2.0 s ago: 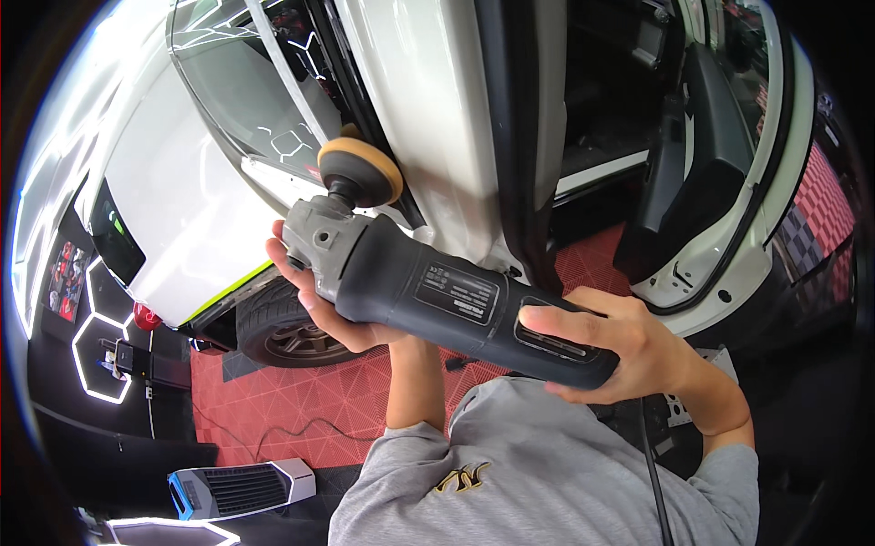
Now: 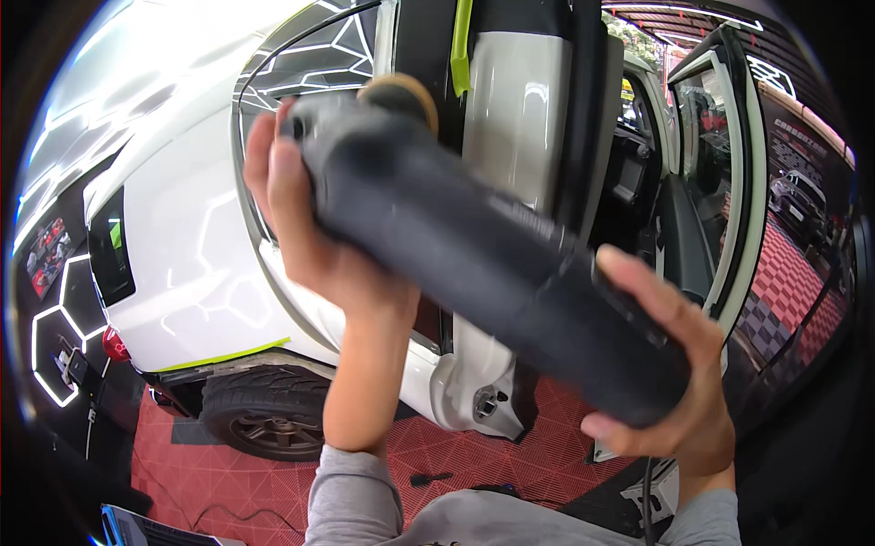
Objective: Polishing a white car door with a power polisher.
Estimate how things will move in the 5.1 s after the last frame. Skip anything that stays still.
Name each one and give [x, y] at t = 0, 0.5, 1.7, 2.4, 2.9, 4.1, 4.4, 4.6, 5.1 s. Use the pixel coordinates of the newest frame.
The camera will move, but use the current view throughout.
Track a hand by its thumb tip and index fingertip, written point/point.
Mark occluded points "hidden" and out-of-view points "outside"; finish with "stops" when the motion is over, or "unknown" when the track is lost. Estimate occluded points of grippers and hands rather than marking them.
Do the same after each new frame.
black and grey power polisher: [465, 253] [458, 375] [471, 424] [463, 416] [458, 338] [548, 55] [454, 242] [456, 289] [617, 61]
left hand: [267, 155]/[276, 111] [345, 356]/[327, 305] [392, 420]/[365, 374] [374, 399]/[349, 355] [381, 310]/[321, 268] outside [307, 141]/[329, 81] [346, 217]/[313, 142] unknown
right hand: [593, 453]/[598, 264] [568, 474]/[557, 396] [565, 495]/[542, 448] [556, 504]/[544, 434] [564, 487]/[594, 400] [665, 315]/[699, 107] [575, 437]/[619, 286] [569, 457]/[608, 327] [704, 264]/[695, 99]

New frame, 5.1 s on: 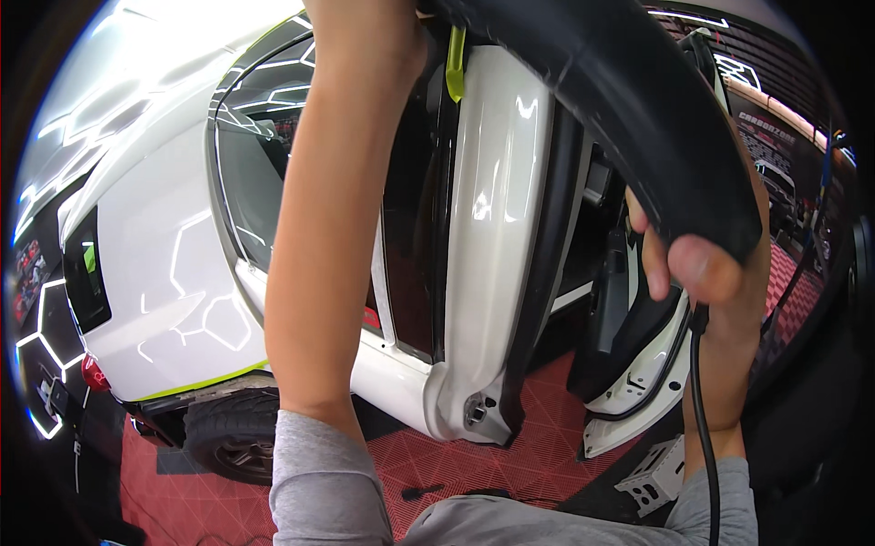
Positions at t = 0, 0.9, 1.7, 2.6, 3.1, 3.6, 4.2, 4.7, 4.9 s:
black and grey power polisher: [602, 75] [447, 324] [444, 411] [455, 429] [453, 409] [474, 410] [532, 231] [574, 54] [573, 26]
left hand: outside [322, 287]/[313, 223] [360, 409]/[343, 373] [372, 433]/[353, 400] [374, 401]/[331, 389] [381, 407]/[336, 357] [300, 140]/[255, 97] outside outside
right hand: [685, 249]/[663, 104] [567, 450]/[569, 347] [545, 484]/[525, 433] [556, 483]/[525, 439] [545, 483]/[527, 415] [570, 474]/[547, 407] [647, 429]/[638, 236] [697, 262]/[658, 62] [708, 211]/[654, 42]

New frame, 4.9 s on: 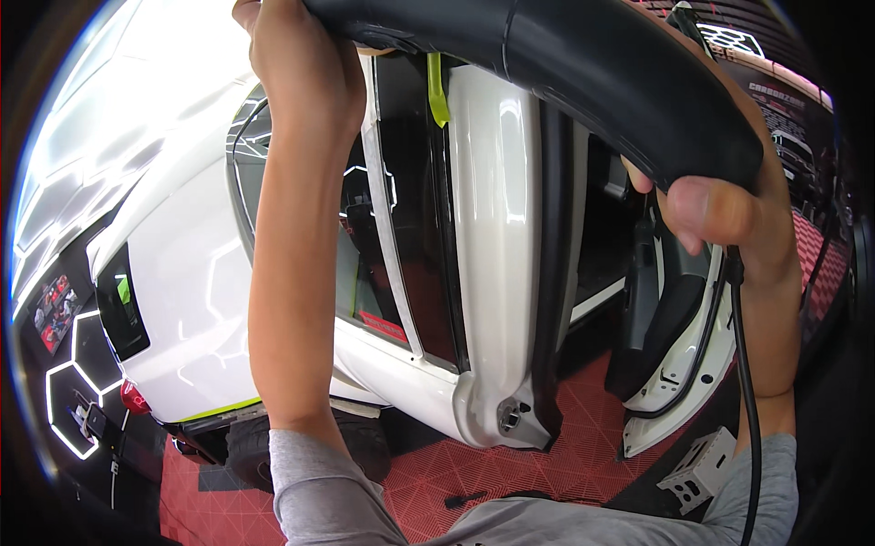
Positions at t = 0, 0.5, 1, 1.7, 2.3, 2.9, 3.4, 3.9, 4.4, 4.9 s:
black and grey power polisher: [526, 34] [506, 106] [473, 316] [481, 374] [466, 387] [496, 431] [492, 391] [510, 235] [614, 78] [517, 348]
left hand: outside outside [365, 302]/[272, 228] [395, 352]/[309, 290] [401, 400]/[319, 336] [448, 452]/[365, 405] [422, 411]/[332, 362] [309, 147]/[255, 144] outside [370, 288]/[297, 242]
right hand: [692, 202]/[622, 28] [647, 317]/[630, 92] [602, 439]/[594, 329] [599, 473]/[586, 375] [588, 462]/[565, 397] [593, 471]/[564, 433] [599, 433]/[571, 381] [644, 358]/[598, 204] [733, 278]/[650, 30] [617, 429]/[596, 322]

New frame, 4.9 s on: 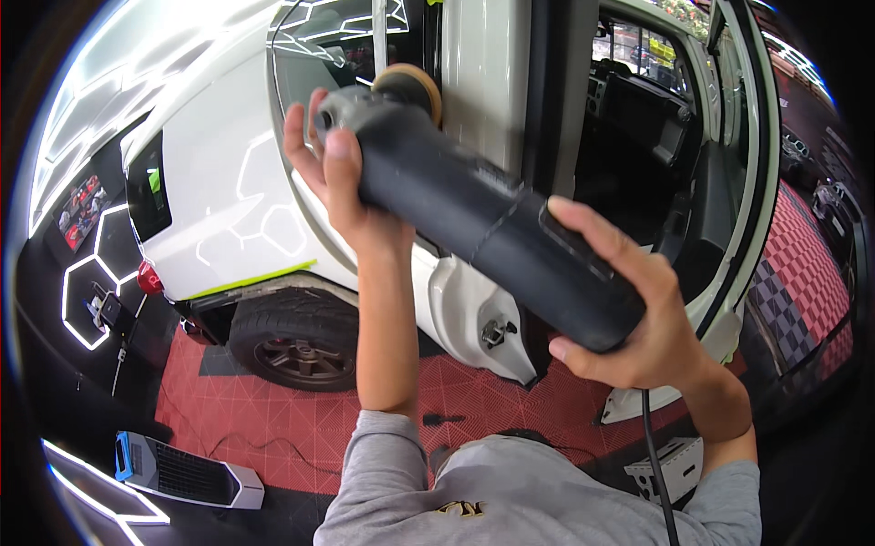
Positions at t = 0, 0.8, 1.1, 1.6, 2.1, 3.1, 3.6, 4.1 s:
black and grey power polisher: [465, 212] [466, 330] [396, 373] [330, 423] [298, 410] [310, 455] [387, 484] [411, 489]
left hand: [336, 133]/[295, 105] [387, 344]/[321, 282] [367, 443]/[376, 371] [299, 428]/[322, 400] [286, 398]/[289, 388] [317, 446]/[305, 442] [386, 473]/[383, 495] [414, 481]/[405, 499]
right hand: [568, 349]/[560, 209] [540, 424]/[530, 351] [488, 454]/[456, 372] [401, 446]/[369, 441] [383, 532]/[371, 517] [486, 496]/[490, 488] [530, 497]/[530, 492] [538, 508]/[542, 499]

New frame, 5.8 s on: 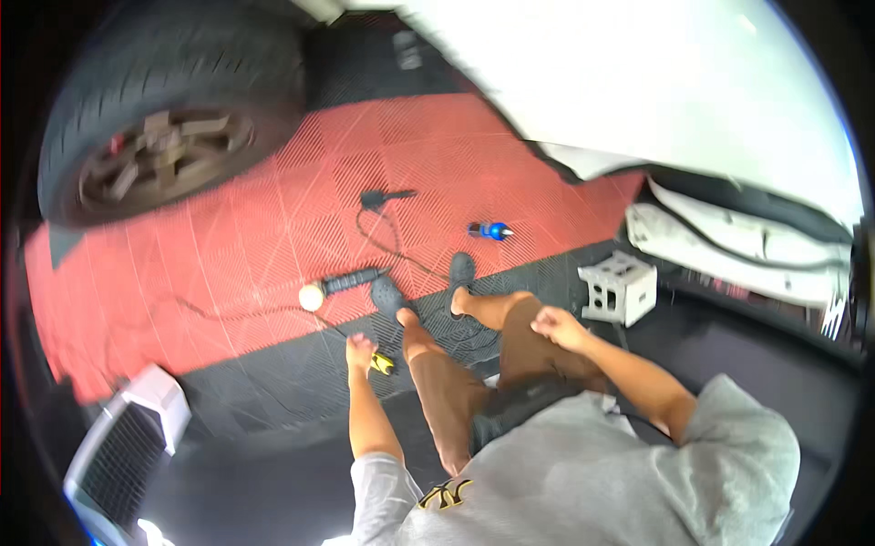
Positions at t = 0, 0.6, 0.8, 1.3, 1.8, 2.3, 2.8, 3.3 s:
lime green microfiber cloth: hidden hidden [742, 249] [742, 249] [791, 280] [638, 332] [582, 314] [507, 342]
left hand: [367, 336]/[356, 328] [378, 313]/[371, 299] [421, 294]/[410, 288] [440, 332]/[432, 319] [440, 351]/[434, 347] [678, 363]/[695, 307] [606, 376]/[614, 367] [454, 453]/[440, 447]
right hand: [531, 326]/[539, 328] [574, 328]/[571, 324] [577, 324]/[569, 322] [776, 246]/[780, 240] [815, 320]/[819, 307] [705, 364]/[705, 346] [678, 361]/[687, 349] [645, 318]/[627, 312]

